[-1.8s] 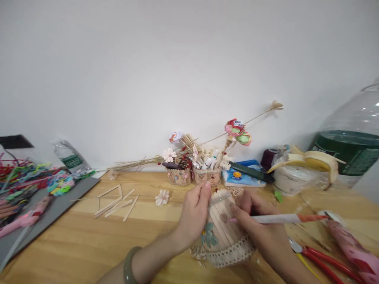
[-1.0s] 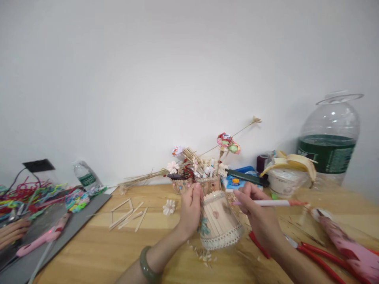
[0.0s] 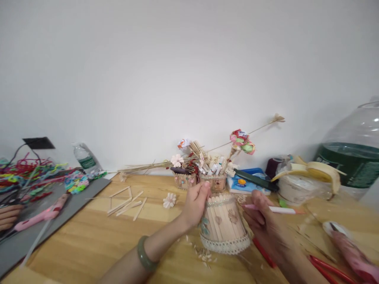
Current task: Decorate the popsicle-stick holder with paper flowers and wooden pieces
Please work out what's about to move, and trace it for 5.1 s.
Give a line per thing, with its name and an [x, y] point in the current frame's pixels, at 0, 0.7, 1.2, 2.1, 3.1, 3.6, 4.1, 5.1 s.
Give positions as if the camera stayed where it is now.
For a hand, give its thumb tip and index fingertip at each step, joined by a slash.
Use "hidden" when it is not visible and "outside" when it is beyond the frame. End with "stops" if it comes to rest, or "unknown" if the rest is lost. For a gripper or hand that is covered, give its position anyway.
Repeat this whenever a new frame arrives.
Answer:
popsicle-stick holder with lace trim: [224, 225] [226, 222] [222, 216] [225, 213] [234, 232] stops
white marker with pink and orange ends: [274, 209] [267, 205] [285, 208] [281, 214] [288, 230] stops
left hand: [207, 181]/[207, 199] [231, 231]/[214, 231] [225, 199]/[230, 198] [226, 205]/[217, 213] [232, 205]/[230, 218] [232, 205]/[231, 218] unknown
right hand: [255, 194]/[258, 211] [260, 188]/[258, 206] [269, 192]/[271, 207] [271, 200]/[255, 203] [239, 207]/[257, 225] [240, 205]/[256, 223] [241, 205]/[257, 222] [242, 207]/[260, 224]

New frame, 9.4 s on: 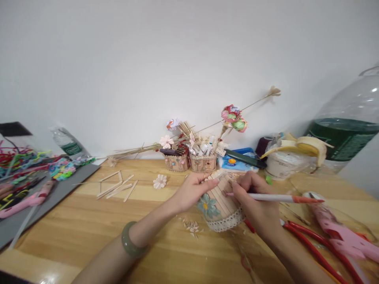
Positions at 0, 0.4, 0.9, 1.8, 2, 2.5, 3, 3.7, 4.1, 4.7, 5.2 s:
popsicle-stick holder with lace trim: [221, 203] [223, 204] [226, 205] [224, 203] [223, 203] [223, 204] [222, 203] [222, 203] [223, 203] [211, 190] [214, 184]
white marker with pink and orange ends: [274, 198] [275, 199] [274, 198] [272, 199] [273, 199] [274, 199] [271, 200] [275, 199] [275, 199] [291, 191] [282, 190]
left hand: [221, 180]/[215, 192] [222, 180]/[213, 192] [224, 180]/[215, 193] [223, 180]/[212, 192] [223, 180]/[212, 192] [222, 180]/[213, 192] [221, 180]/[211, 191] [223, 180]/[215, 192] [223, 180]/[217, 192] [212, 185]/[199, 191] [216, 196]/[217, 187]
right hand: [231, 181]/[246, 196] [231, 182]/[247, 196] [233, 183]/[248, 197] [230, 183]/[245, 197] [230, 183]/[245, 197] [229, 183]/[245, 197] [228, 184]/[244, 198] [231, 182]/[247, 196] [230, 186]/[246, 199] [248, 169]/[261, 190] [243, 170]/[255, 186]

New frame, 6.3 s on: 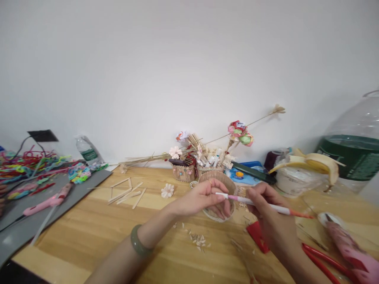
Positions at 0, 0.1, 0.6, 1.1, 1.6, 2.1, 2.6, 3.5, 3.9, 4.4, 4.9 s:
white marker with pink and orange ends: [268, 206] [263, 207] [269, 209] [274, 203] [189, 163] [194, 186] [194, 185] [192, 185] [191, 184] hidden hidden
white marker with green bands: hidden hidden hidden hidden hidden hidden hidden hidden hidden [212, 151] [216, 189]
small white marker cap: [221, 195] [224, 199] [233, 211] [232, 201] hidden hidden hidden hidden hidden hidden hidden
left hand: [228, 196]/[225, 195] [231, 199]/[228, 200] [240, 209]/[232, 224] [236, 199]/[231, 213] [184, 169]/[185, 173] [191, 189]/[191, 181] [187, 184]/[189, 183] [188, 181]/[188, 181] [189, 180]/[188, 182] [193, 166]/[199, 166] [213, 179]/[210, 179]
right hand: [246, 187]/[252, 205] [242, 188]/[250, 206] [246, 188]/[251, 209] [272, 186]/[259, 193] [270, 172]/[262, 180] [241, 176]/[243, 183] [213, 155]/[213, 157] [211, 160]/[210, 153] [208, 159]/[208, 153] [220, 144]/[217, 143] [228, 180]/[210, 180]

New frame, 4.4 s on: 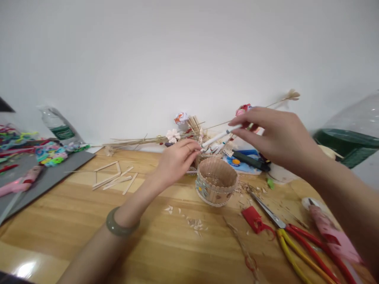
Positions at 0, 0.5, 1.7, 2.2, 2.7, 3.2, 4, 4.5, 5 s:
popsicle-stick holder with lace trim: [216, 182] [216, 182] [216, 182] [216, 182] [220, 182] [230, 199] [227, 202] stops
white marker with green bands: [223, 135] [228, 177] [277, 195] [304, 215] [375, 200] [299, 187] [287, 193] stops
left hand: [198, 151]/[203, 151] [228, 167]/[221, 167] [245, 203]/[219, 194] [253, 229]/[216, 230] [232, 196]/[221, 188] [222, 170]/[212, 185] [219, 174]/[213, 187] stops
right hand: [235, 128]/[229, 126] [243, 169]/[217, 168] [247, 180]/[241, 194] [269, 198]/[271, 222] [345, 173]/[311, 189] [236, 174]/[252, 185] [233, 179]/[250, 194] stops

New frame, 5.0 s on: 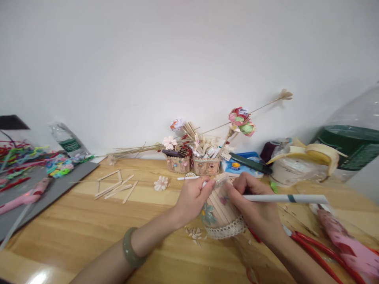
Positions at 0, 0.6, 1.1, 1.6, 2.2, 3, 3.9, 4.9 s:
right hand: [226, 184]/[243, 198] [226, 184]/[243, 198] [228, 186]/[244, 200] [230, 187]/[246, 201] [230, 189]/[247, 203] [228, 193]/[244, 204] [224, 185]/[239, 197] [226, 185]/[238, 197]

